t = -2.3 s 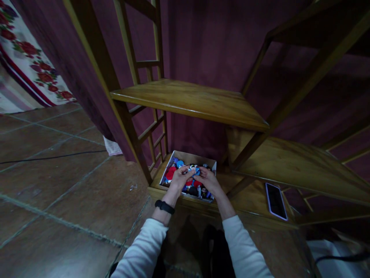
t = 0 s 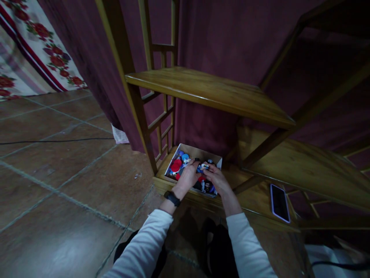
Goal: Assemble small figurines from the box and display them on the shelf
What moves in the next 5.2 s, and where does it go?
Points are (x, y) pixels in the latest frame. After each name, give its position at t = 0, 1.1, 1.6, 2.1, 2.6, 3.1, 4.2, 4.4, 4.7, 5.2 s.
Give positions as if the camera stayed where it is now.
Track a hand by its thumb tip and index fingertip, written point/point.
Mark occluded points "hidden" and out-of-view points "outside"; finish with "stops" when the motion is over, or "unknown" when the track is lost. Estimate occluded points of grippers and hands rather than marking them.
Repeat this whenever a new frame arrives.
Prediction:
left hand: (200, 174)/(203, 165) (202, 174)/(201, 164) (201, 173)/(204, 163) (201, 173)/(204, 164) (200, 173)/(201, 162) (203, 171)/(198, 165) (201, 170)/(198, 165) (203, 171)/(198, 166) (204, 171)/(198, 165) (202, 166)/(198, 166)

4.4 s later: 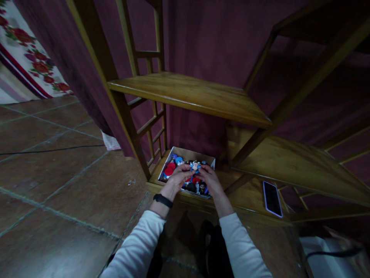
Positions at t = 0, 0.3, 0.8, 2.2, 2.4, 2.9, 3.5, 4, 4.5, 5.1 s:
left hand: (196, 173)/(191, 168) (196, 173)/(191, 167) (195, 168)/(191, 168) (198, 171)/(192, 164) (196, 171)/(191, 163) (192, 166)/(189, 165) (196, 170)/(193, 167) (197, 171)/(193, 166) (197, 171)/(193, 166) (200, 173)/(194, 164)

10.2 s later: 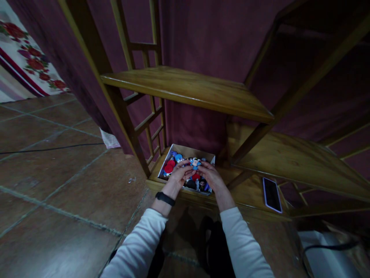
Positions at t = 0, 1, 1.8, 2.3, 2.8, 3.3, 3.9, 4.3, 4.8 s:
left hand: (193, 168)/(190, 162) (192, 167)/(189, 165) (194, 166)/(190, 165) (198, 172)/(198, 167) (196, 172)/(196, 167) (197, 173)/(197, 164) stops

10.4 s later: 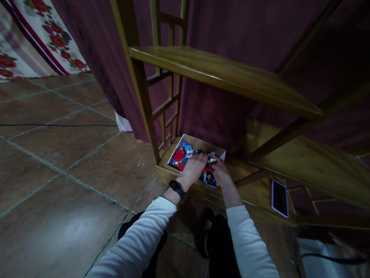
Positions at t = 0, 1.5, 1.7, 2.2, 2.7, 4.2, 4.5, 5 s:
small blue figurine with black hair: (210, 160) (210, 180) (213, 184) (209, 198) (207, 216) (208, 221) (210, 220) (211, 219)
left hand: (203, 163)/(208, 158) (208, 188)/(209, 185) (208, 188)/(209, 184) (204, 201)/(203, 197) (201, 219)/(201, 213) (208, 222)/(205, 215) (208, 221)/(204, 213) (209, 226)/(204, 211)
right hand: (208, 164)/(210, 154) (213, 192)/(215, 182) (214, 196)/(216, 186) (217, 214)/(215, 201) (217, 228)/(211, 218) (218, 231)/(215, 225) (217, 232)/(214, 222) (217, 229)/(216, 221)

